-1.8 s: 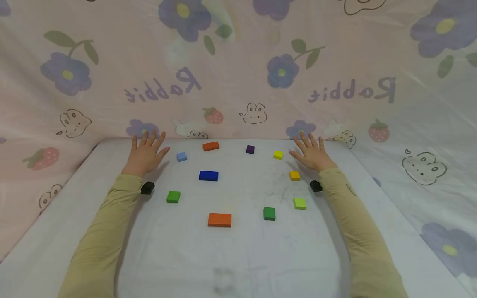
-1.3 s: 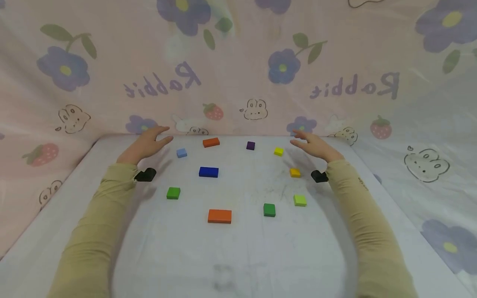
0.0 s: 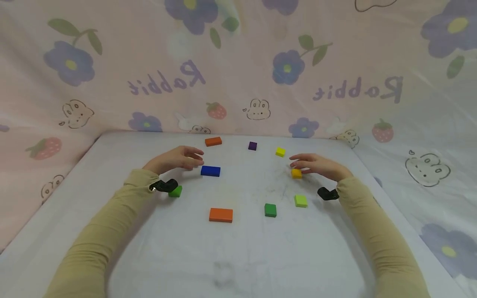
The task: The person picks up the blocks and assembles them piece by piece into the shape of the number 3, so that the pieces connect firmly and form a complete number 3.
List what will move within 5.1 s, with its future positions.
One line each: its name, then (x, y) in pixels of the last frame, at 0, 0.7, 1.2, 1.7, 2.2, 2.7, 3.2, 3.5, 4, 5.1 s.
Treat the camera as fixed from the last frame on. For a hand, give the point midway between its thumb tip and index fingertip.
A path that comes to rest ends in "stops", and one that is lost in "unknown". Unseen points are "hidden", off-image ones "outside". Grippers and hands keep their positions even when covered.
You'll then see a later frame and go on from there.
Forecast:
dark blue rectangular block: (211, 171) (211, 171) (211, 171) (211, 171) (212, 169) (220, 159) (225, 160) (227, 161) (227, 164) (228, 165)
orange-yellow square block: (297, 173) (297, 173) (296, 173) (296, 173) (285, 167) (266, 158) (249, 158) (244, 159) (241, 164) (241, 164)
left hand: (204, 159) (206, 169) (207, 172) (208, 172) (209, 170) (218, 161) (223, 161) stops
right hand: (296, 163) (296, 172) (297, 173) (297, 173) (287, 167) (267, 159) (249, 158) (245, 160) (241, 164) (241, 165)

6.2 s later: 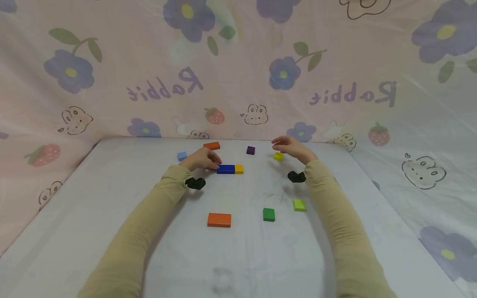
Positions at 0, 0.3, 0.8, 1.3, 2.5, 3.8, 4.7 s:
yellow square block: (279, 156) (279, 156) (279, 156) (279, 156) (279, 157) (250, 152) (244, 160)
right hand: (275, 145) (285, 148) (286, 151) (282, 154) (282, 157) (252, 152) (245, 161)

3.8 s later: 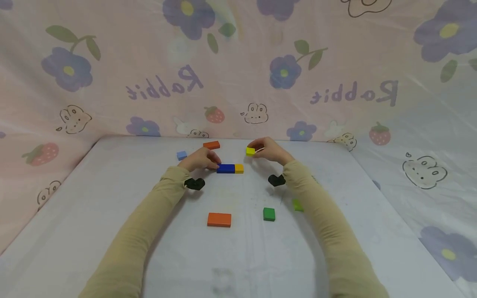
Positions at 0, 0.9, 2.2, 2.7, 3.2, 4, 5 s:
yellow square block: (250, 151) (244, 159) stops
right hand: (252, 152) (245, 160) (244, 162) (244, 162) (245, 160) (262, 153) (292, 178)

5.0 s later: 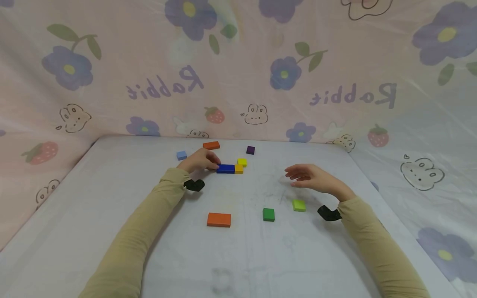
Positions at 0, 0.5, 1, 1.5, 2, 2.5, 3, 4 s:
lime green square block: (299, 205) (299, 205) (299, 205) (299, 206) (300, 205) (299, 205) (299, 204) (293, 192)
right hand: (291, 179) (300, 192) (301, 202) (300, 205) (300, 205) (301, 206) (301, 206) (296, 193)

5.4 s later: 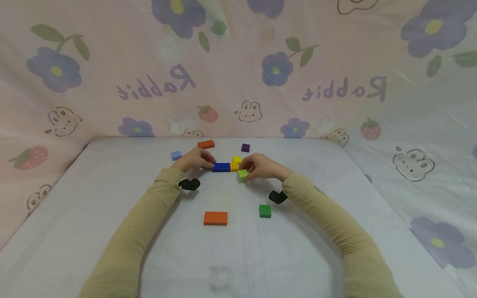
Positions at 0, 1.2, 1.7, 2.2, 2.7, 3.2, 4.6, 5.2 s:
right hand: (244, 175) (242, 176) (241, 175) (242, 174) (242, 174) (244, 167) (265, 207) (265, 212)

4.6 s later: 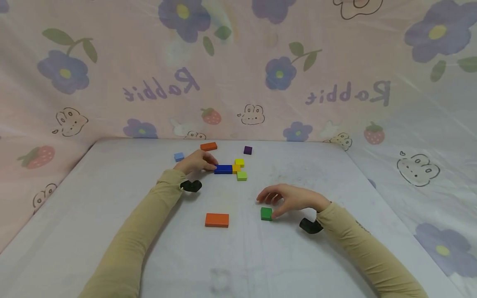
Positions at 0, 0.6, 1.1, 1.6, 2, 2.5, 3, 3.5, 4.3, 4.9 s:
dark green square block: (266, 214) (267, 214) (264, 211) (258, 200) (253, 194) (245, 189) (243, 187) stops
right hand: (267, 210) (267, 215) (266, 212) (260, 201) (254, 195) (246, 190) stops

